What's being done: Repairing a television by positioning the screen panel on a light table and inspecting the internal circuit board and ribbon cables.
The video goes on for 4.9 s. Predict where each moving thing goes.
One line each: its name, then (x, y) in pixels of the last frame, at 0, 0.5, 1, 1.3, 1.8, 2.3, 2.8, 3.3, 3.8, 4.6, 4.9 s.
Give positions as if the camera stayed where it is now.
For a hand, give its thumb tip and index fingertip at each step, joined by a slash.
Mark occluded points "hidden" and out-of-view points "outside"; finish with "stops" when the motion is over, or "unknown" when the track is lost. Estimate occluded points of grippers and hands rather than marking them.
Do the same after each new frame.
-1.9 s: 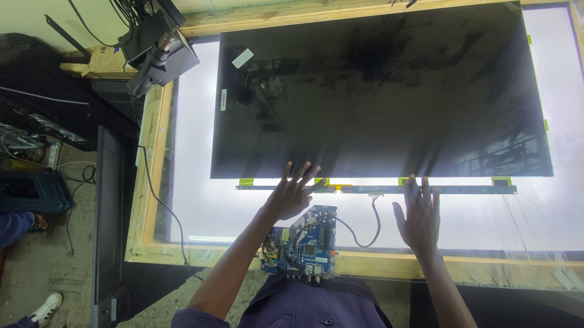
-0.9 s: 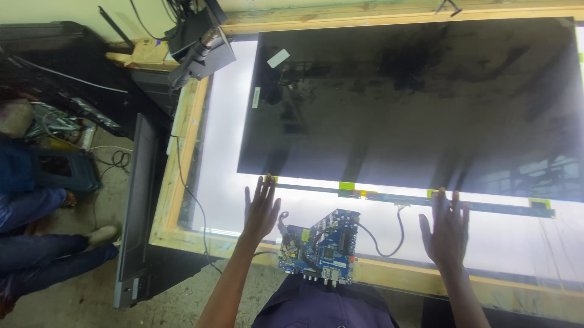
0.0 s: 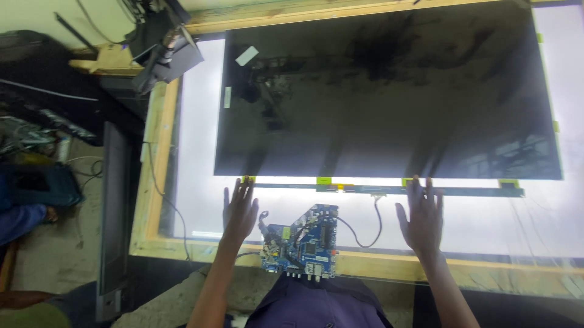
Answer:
left hand: (256, 200)/(253, 180) (249, 190)/(251, 181) (242, 175)/(246, 176) (238, 173)/(245, 172) (238, 174)/(245, 173) (248, 174)/(255, 172) (317, 175)/(321, 174) (320, 176)/(324, 175) (321, 175)/(324, 173) (416, 223)/(416, 233) (424, 226)/(425, 236)
right hand: (397, 203)/(408, 181) (400, 202)/(411, 181) (396, 200)/(407, 180) (393, 200)/(403, 182) (394, 198)/(400, 180) (394, 198)/(398, 180) (401, 200)/(410, 180) (404, 204)/(414, 181) (407, 206)/(413, 184) (484, 198)/(513, 176) (493, 196)/(523, 174)

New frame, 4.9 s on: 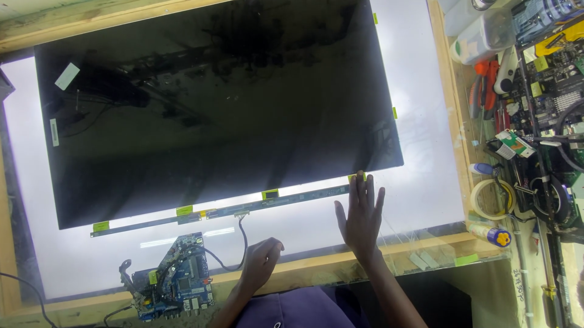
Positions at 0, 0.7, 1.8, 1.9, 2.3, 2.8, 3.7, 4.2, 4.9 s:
right hand: (337, 200)/(352, 178) (343, 198)/(360, 177) (340, 199)/(356, 176) (339, 199)/(356, 176) (339, 198)/(356, 176) (340, 199)/(356, 177) (339, 201)/(352, 178) (283, 216)/(278, 193) (268, 217)/(261, 197)

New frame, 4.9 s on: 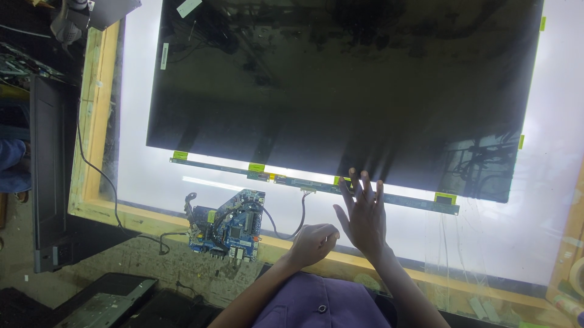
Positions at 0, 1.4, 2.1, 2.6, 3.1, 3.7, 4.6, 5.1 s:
right hand: (337, 203)/(339, 181) (347, 189)/(334, 182) (346, 189)/(333, 186) (349, 190)/(339, 181) (345, 188)/(336, 181) (344, 187)/(334, 183) (345, 191)/(333, 181) (325, 193)/(332, 203)

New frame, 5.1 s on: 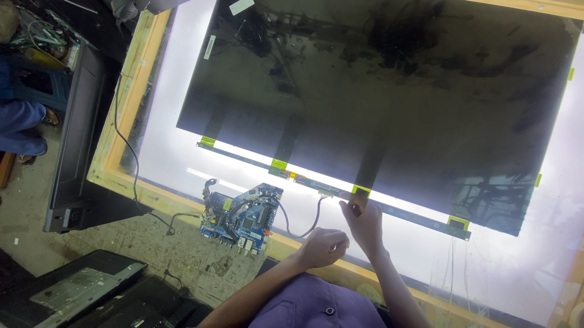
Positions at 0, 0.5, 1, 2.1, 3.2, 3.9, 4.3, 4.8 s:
dark ribbon cable with white connector: (313, 228) (297, 217) (283, 208) (315, 226) stops
left hand: (347, 242)/(339, 248) (324, 198)/(327, 195) (326, 197)/(329, 194) (355, 243)/(353, 247) (355, 242)/(353, 246) (355, 238)/(349, 245) (352, 239)/(345, 245) (345, 241)/(339, 246)
right hand: (342, 199)/(348, 210) (333, 196)/(347, 213) (334, 197)/(344, 212) (429, 234)/(460, 223) (444, 241)/(463, 230) (456, 236)/(487, 227) (453, 235)/(483, 229) (450, 234)/(478, 228)

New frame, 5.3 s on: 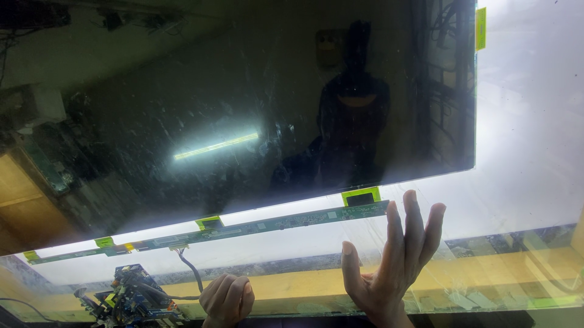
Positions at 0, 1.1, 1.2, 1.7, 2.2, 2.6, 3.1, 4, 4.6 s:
left hand: (246, 282)/(248, 286) (255, 274)/(251, 287) (256, 272)/(252, 286) (255, 279)/(250, 288) (242, 291)/(239, 297) (214, 313)/(226, 314) (136, 294)/(102, 298) (149, 281)/(118, 272) (156, 278)/(128, 266)
right hand: (348, 240)/(392, 205) (338, 290)/(384, 254) (333, 283)/(386, 226) (346, 241)/(378, 222) (306, 279)/(339, 246) (288, 298)/(329, 257) (286, 302)/(331, 257) (287, 300)/(333, 254) (291, 300)/(332, 265)

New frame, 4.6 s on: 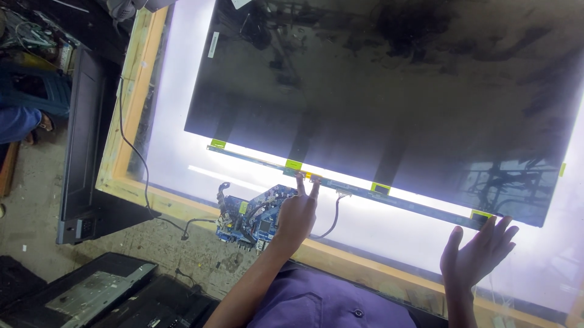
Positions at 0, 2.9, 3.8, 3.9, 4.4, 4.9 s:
left hand: (308, 202)/(319, 179) (213, 138)/(219, 139) (215, 141)/(220, 139) (215, 137)/(219, 140) (325, 176)/(329, 173) (371, 189)/(380, 183)

